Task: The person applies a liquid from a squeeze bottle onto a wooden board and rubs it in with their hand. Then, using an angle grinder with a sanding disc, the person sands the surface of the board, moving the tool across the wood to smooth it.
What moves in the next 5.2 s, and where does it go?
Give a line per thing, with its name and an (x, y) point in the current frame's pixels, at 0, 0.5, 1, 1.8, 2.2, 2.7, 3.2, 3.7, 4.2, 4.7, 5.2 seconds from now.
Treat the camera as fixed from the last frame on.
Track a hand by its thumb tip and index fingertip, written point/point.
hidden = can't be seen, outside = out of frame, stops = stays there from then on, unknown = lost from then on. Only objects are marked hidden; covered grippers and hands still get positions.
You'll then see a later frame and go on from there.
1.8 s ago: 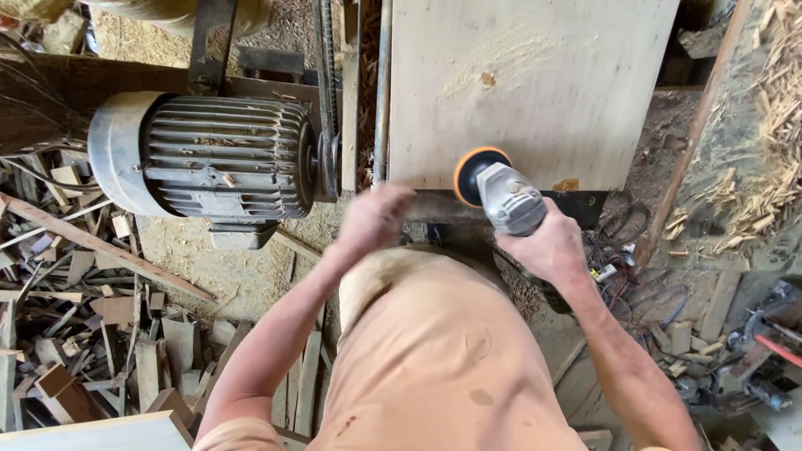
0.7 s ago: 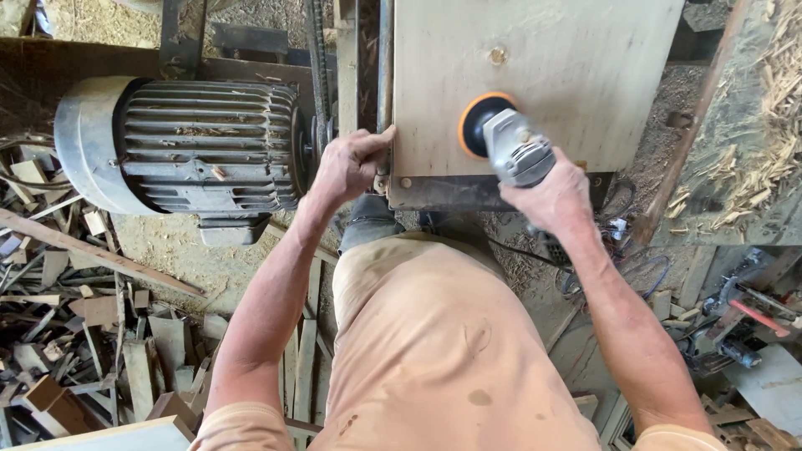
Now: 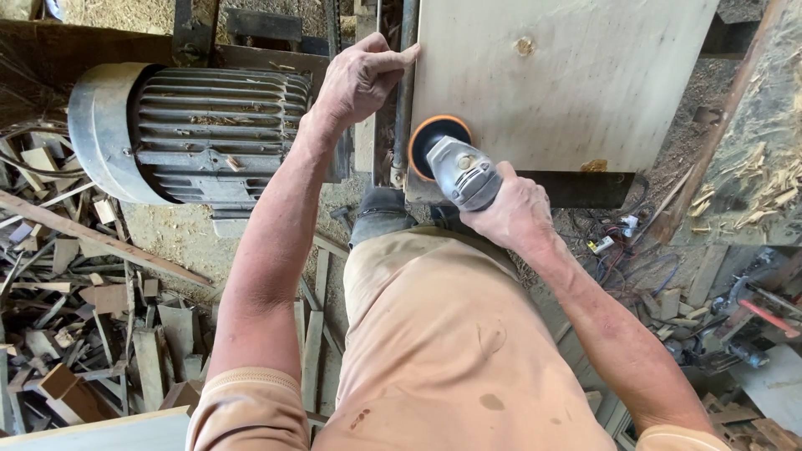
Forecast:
angle grinder with orange sanding disc: (461, 173) (474, 174) (596, 157) (476, 176) (589, 125) (538, 65) (566, 52) (607, 13) (498, 90) (577, 12) outside
left hand: (402, 65)/(420, 52) (410, 79)/(420, 50) (415, 85)/(417, 47) (409, 80)/(416, 43) (413, 104)/(411, 73) (419, 128)/(414, 104) (419, 126)/(413, 103) (415, 130)/(408, 102) (420, 159)/(410, 127) (422, 154)/(412, 133) (423, 153)/(412, 131)
right hand: (463, 209)/(496, 181) (472, 214)/(503, 188) (565, 191)/(590, 189) (471, 212)/(506, 193) (555, 166)/(586, 154) (536, 112)/(573, 77) (558, 94)/(587, 67) (586, 63)/(604, 55) (498, 137)/(526, 111) (569, 66)/(597, 38) (619, 17)/(647, 2)

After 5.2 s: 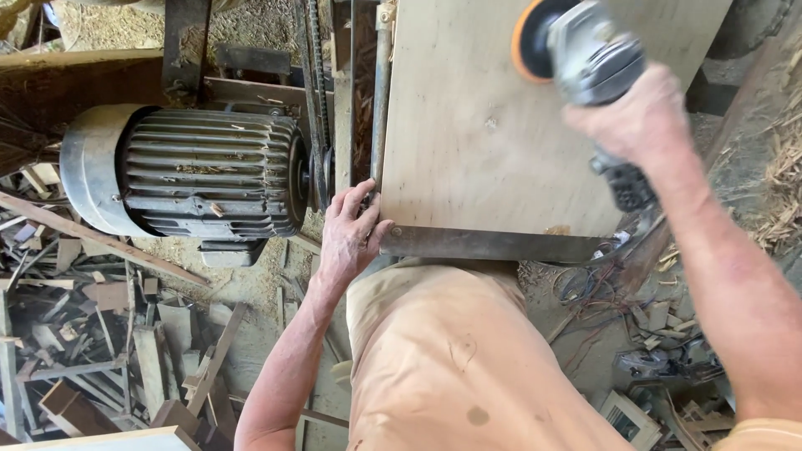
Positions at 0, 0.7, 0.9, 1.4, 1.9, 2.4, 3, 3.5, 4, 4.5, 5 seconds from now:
angle grinder with orange sanding disc: (593, 60) (452, 168) (433, 184) (626, 34) (418, 201) (524, 107) (537, 152) (517, 180) (668, 74) (658, 58) (484, 160)
left hand: (389, 219)/(379, 199) (389, 222)/(381, 208) (389, 222)/(381, 212) (388, 223)/(380, 218) (375, 250)/(373, 248) (379, 225)/(373, 211) (380, 212)/(379, 197) (380, 216)/(380, 197) stops
right hand: (574, 112)/(602, 96) (458, 212)/(486, 179) (443, 219)/(473, 187) (588, 57)/(610, 54) (432, 235)/(456, 200) (520, 160)/(550, 135) (529, 198)/(560, 170) (510, 215)/(543, 193) (641, 116)/(667, 98) (633, 100)/(657, 82) (494, 201)/(519, 173)

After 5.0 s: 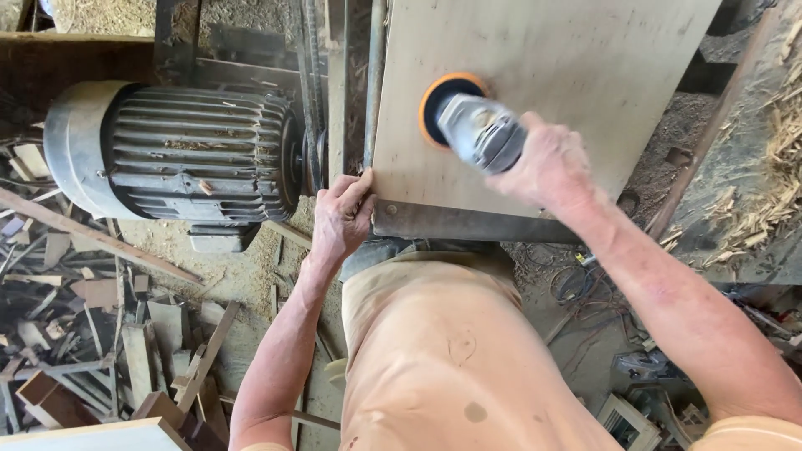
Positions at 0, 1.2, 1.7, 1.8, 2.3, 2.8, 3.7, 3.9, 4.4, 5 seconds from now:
angle grinder with orange sanding disc: (480, 132) outside (424, 175) (416, 192) (474, 91) (429, 139) (714, 32) outside (463, 77) outside
left hand: (373, 197)/(372, 172) (369, 200)/(364, 190) (348, 231)/(346, 222) (340, 234)/(339, 225) (356, 216)/(352, 202) (341, 218)/(337, 201) (372, 182)/(364, 156) (371, 181)/(363, 155) (372, 185)/(364, 154) (375, 190)/(363, 163)
right hand: (490, 174)/(516, 146) (652, 3)/outside (436, 210)/(461, 171) (429, 227)/(453, 187) (474, 146)/(504, 117) (436, 184)/(471, 129) (674, 4)/outside (605, 41)/(627, 15) (468, 129)/(503, 88) (563, 23)/(588, 0)

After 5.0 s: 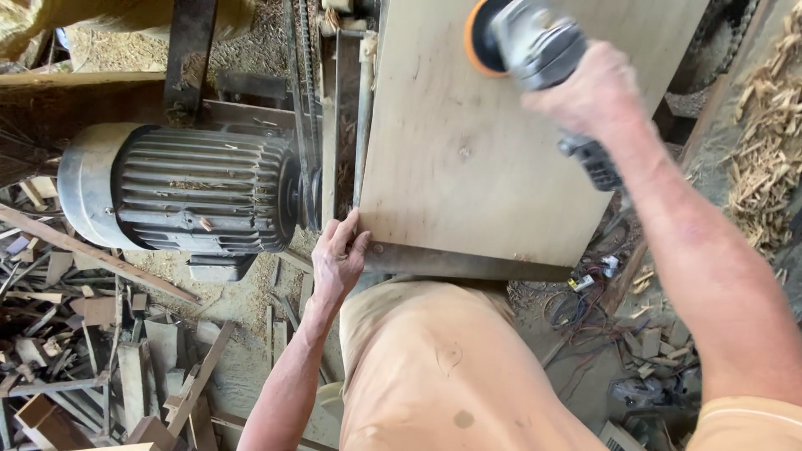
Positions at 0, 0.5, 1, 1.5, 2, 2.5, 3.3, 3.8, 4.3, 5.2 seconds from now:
angle grinder with orange sanding disc: (541, 50) outside (425, 166) (586, 134) (472, 204) (496, 220) (459, 256) (560, 278) (565, 277) (540, 275)
left hand: (367, 234)/(356, 210) (367, 234)/(357, 210) (363, 234)/(358, 212) (362, 235)/(359, 214) (357, 232)/(359, 214) (353, 230)/(358, 214) (358, 235)/(363, 224) (357, 235)/(363, 222) (357, 233)/(362, 221) (363, 237)/(370, 233)
right hand: (529, 102)/(551, 83) (615, 6)/outside (443, 201)/(464, 173) (560, 180)/(592, 168) (471, 240)/(498, 218) (477, 264)/(509, 244) (447, 291)/(475, 275) (532, 300)/(553, 298) (533, 298)/(555, 300) (506, 304)/(535, 298)

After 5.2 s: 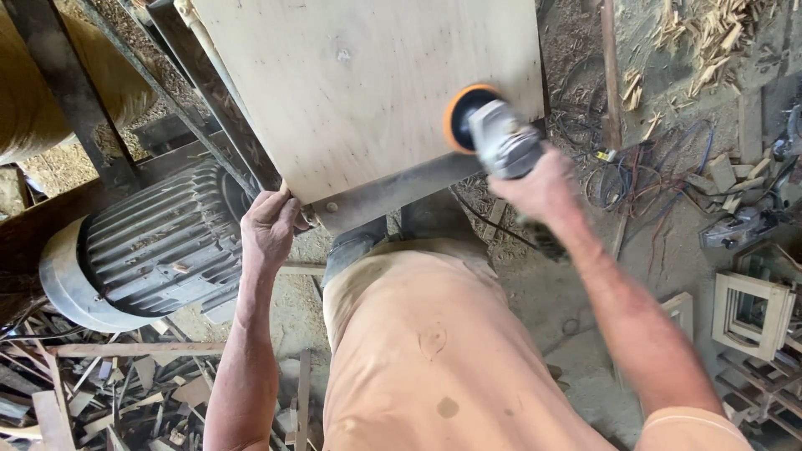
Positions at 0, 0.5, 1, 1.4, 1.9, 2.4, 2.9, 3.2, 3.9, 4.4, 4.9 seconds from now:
angle grinder with orange sanding disc: (503, 140) (463, 135) (339, 193) (451, 146) (496, 123) (411, 178) (597, 145) (634, 120) (381, 258) (488, 100) (387, 210)
pale wooden board: (382, 78) (382, 78) (382, 78) (382, 78) (382, 78) (382, 78) (389, 52) (384, 41) (373, 122) (366, 116) (373, 121)
left hand: (299, 199)/(303, 191) (289, 206)/(290, 187) (298, 249)/(289, 230) (270, 191)/(258, 172) (273, 162)/(262, 141) (272, 160)/(265, 141) (312, 167)/(269, 149) (303, 176)/(289, 184) (330, 267)/(325, 257) (333, 269)/(328, 255) (327, 268)/(325, 248)
right hand: (481, 189)/(513, 168) (452, 181)/(481, 156) (359, 223)/(380, 192) (447, 187)/(474, 157) (470, 172)/(511, 152) (416, 215)/(444, 188) (557, 173)/(583, 176) (594, 160)/(605, 144) (399, 288)/(415, 256) (475, 156)/(504, 128) (399, 241)/(417, 208)

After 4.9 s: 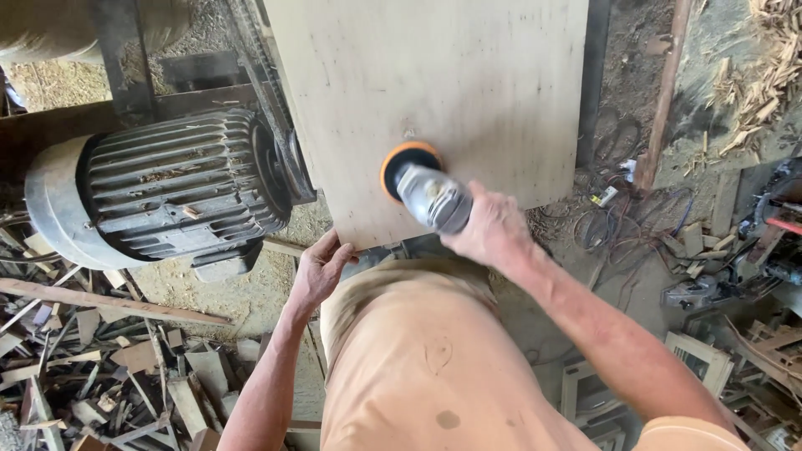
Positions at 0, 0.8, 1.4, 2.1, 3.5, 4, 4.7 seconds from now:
angle grinder with orange sanding disc: (434, 198) (479, 30) (476, 226) (638, 289) (419, 190) (608, 75) (485, 123)
pale wooden board: (436, 106) (437, 101) (442, 98) (462, 65) (448, 87) (447, 74) (449, 83)
left hand: (350, 245)/(351, 225) (351, 245)/(358, 242) (376, 258)/(379, 262) (509, 243)/(543, 208) outside outside outside
right hand: (440, 231)/(462, 202) (483, 82)/(503, 55) (473, 266)/(497, 240) (601, 295)/(607, 296) (417, 227)/(447, 200) (585, 116)/(605, 108) (483, 172)/(511, 130)

